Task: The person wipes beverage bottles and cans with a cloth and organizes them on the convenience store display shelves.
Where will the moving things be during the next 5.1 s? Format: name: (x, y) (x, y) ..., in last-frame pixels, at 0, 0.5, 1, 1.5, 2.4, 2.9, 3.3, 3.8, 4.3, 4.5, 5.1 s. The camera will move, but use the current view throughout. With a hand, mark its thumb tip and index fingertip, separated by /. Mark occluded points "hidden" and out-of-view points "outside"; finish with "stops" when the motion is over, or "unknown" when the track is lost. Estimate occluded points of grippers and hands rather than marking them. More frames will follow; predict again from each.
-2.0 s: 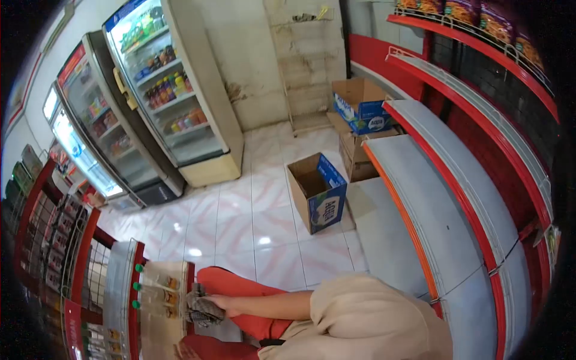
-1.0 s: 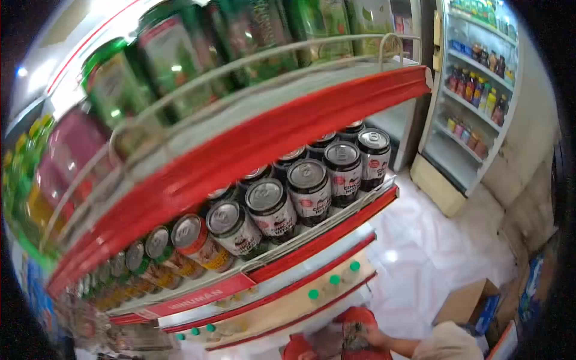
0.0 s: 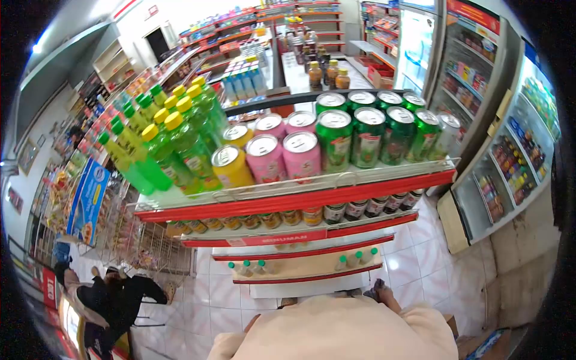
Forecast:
checkered grey cloth: (374, 292) (359, 288) (359, 285) (376, 287) (275, 291) (282, 280) (246, 273) (219, 301) (199, 294) (222, 273) (229, 293)
green tea bottle with yellow cap: (171, 162) (171, 162) (171, 162) (165, 158) (272, 306) (268, 303) (256, 299) (229, 272) (194, 260) (210, 282) (129, 165)
left hand: (267, 315)/(267, 313) (236, 311)/(240, 312) (172, 206)/(155, 201) (181, 180)/(148, 167) (277, 316)/(276, 296) (275, 319)/(259, 300) (262, 308)/(252, 289) (216, 287)/(226, 275) (187, 271)/(201, 261) (219, 298)/(201, 271) (140, 183)/(112, 162)
right hand: (375, 292)/(377, 286) (356, 288)/(358, 285) (360, 281)/(361, 280) (371, 286)/(375, 282) (274, 297)/(260, 282) (268, 278)/(277, 270) (246, 275)/(240, 258) (228, 310)/(209, 302) (206, 304)/(191, 288) (220, 296)/(224, 275) (235, 288)/(238, 287)

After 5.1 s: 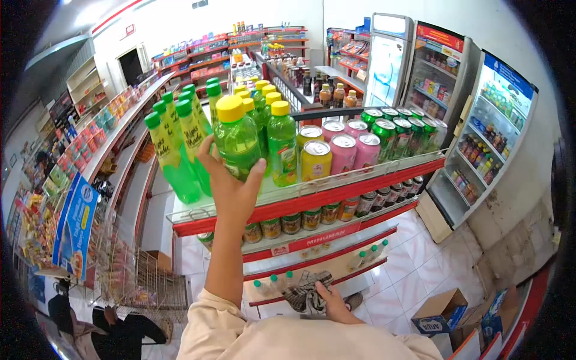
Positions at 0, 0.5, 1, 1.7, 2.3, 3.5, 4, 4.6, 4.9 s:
checkered grey cloth: (307, 292) (316, 297) (312, 299) (315, 299) (320, 295) (329, 297) (346, 267) (366, 257) (367, 265)
green tea bottle with yellow cap: (237, 142) (237, 150) (246, 154) (255, 150) stops
left hand: (262, 161)/(212, 135) (255, 152)/(212, 134) (258, 175)/(223, 137) (268, 174)/(229, 138) (271, 171)/(234, 143) (281, 169)/(235, 146) (314, 182)/(292, 168) (333, 168)/(308, 150) (332, 165)/(312, 159)
right hand: (317, 283)/(310, 285) (326, 286)/(317, 292) (321, 291)/(315, 295) (325, 291)/(318, 295) (329, 286)/(323, 292) (337, 289)/(333, 292) (353, 252)/(344, 261) (370, 243)/(361, 249) (370, 253)/(362, 258)

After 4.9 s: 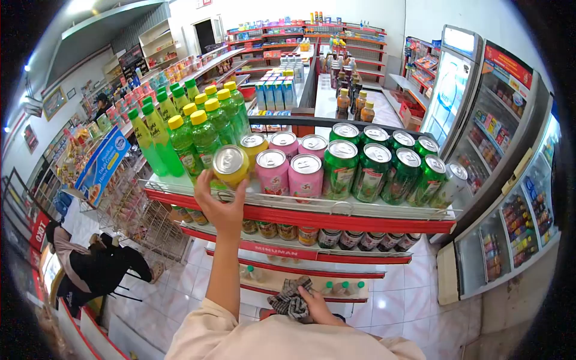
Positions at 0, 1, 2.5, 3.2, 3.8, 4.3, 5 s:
checkered grey cloth: (292, 299) (212, 262) (225, 265) (270, 286) (276, 306) (275, 301) (272, 288)
yellow drink can: (230, 166) (222, 284) (216, 291) (258, 271) (280, 283) (276, 279) (256, 280)
left hand: (242, 182)/(205, 171) (207, 263)/(222, 263) (213, 302)/(216, 276) (260, 287)/(256, 262) (281, 301)/(284, 271) (280, 297)/(275, 263) (263, 298)/(254, 265)
right hand: (299, 289)/(294, 289) (207, 272)/(214, 249) (228, 269)/(225, 266) (269, 270)/(250, 266) (279, 290)/(265, 292) (278, 279)/(266, 280) (274, 274)/(255, 274)

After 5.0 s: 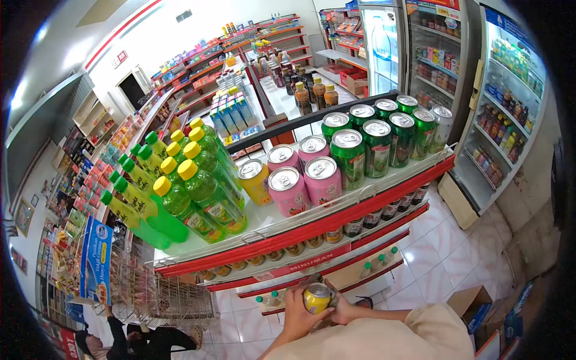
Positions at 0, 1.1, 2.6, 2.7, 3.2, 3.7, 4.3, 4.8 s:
checkered grey cloth: (329, 297) (323, 310) (330, 303) (331, 303) (331, 287) (313, 285) (290, 300) (296, 281)
yellow drink can: (316, 298) (253, 207) (245, 206) stops
pink drink can: (289, 191) (289, 191) (289, 191) (289, 188) (279, 211) hidden hidden (319, 313)
left hand: (331, 310)/(306, 286) (270, 218)/(249, 205) (295, 205)/(280, 178) (300, 203)/(281, 179) (304, 225)/(248, 203) (304, 287)/(299, 266) (283, 300)/(277, 280) (328, 328)/(320, 305)
right hand: (324, 284)/(306, 294) (324, 292)/(312, 297) (331, 288)/(322, 292) (332, 288)/(323, 292) (342, 277)/(329, 279) (318, 306)/(313, 275) (293, 321)/(289, 291) (313, 287)/(297, 287)

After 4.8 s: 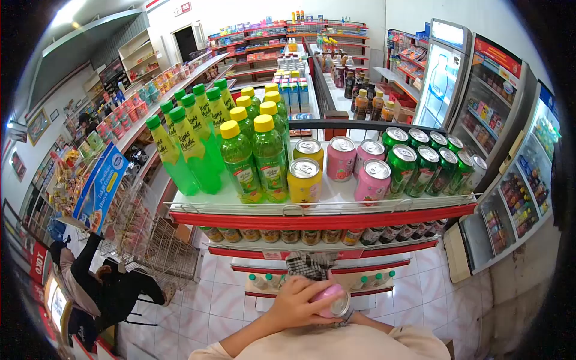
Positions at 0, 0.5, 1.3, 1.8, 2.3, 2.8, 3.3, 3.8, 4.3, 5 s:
checkered grey cloth: (311, 267) (340, 309) (322, 293) (335, 294) (352, 294) (348, 304) (351, 300) (357, 294) (365, 290) (361, 286)
pink drink can: (329, 301) (322, 298) (306, 301) (301, 298) (339, 296) (334, 211) (342, 176) (340, 184) (339, 181) (337, 180)
left hand: (336, 317)/(342, 291) (320, 316)/(320, 278) (299, 283)/(319, 288) (304, 308)/(294, 284) (335, 315)/(339, 285) (352, 229)/(345, 191) (365, 154)/(338, 150) (371, 167)/(337, 157) (346, 191)/(352, 159) (318, 200)/(300, 169)
right hand: (326, 277)/(308, 273) (328, 277)/(302, 284) (313, 304)/(320, 283) (325, 304)/(337, 286) (360, 267)/(332, 269) (344, 292)/(329, 300) (361, 270)/(348, 288) (367, 267)/(352, 275) (379, 266)/(353, 270) (375, 263)/(351, 266)

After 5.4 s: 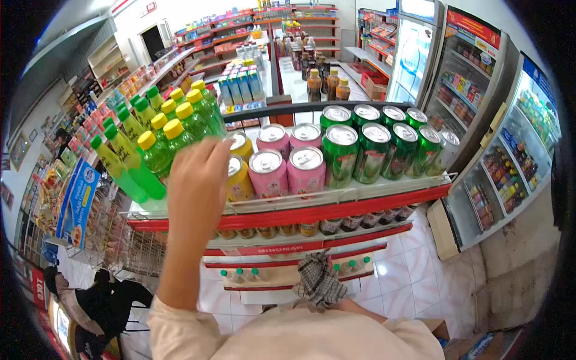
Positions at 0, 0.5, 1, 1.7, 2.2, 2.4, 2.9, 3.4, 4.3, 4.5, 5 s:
checkered grey cloth: (320, 281) (313, 285) (315, 284) (310, 289) (305, 291) (305, 293) (318, 291) (317, 290) (248, 302) (253, 288) (276, 279)
pink drink can: (306, 170) (306, 170) (306, 170) (306, 170) (306, 170) (306, 170) (309, 170) (311, 171) (282, 316) (275, 310) (277, 302)
left hand: (232, 161)/(227, 142) (243, 149)/(244, 135) (238, 193)/(230, 167) (239, 188)/(234, 164) (239, 187)/(234, 166) (245, 193)/(235, 167) (320, 187)/(297, 147) (316, 195)/(294, 155) (263, 307)/(252, 292) (266, 306)/(251, 286) (273, 311)/(263, 298)
right hand: (316, 273)/(296, 268) (322, 257)/(298, 262) (325, 259)/(304, 260) (319, 263)/(301, 264) (312, 265)/(291, 269) (312, 266)/(293, 269) (322, 268)/(303, 268) (323, 267)/(301, 275) (256, 314)/(234, 297) (246, 291)/(246, 276) (278, 264)/(254, 277)

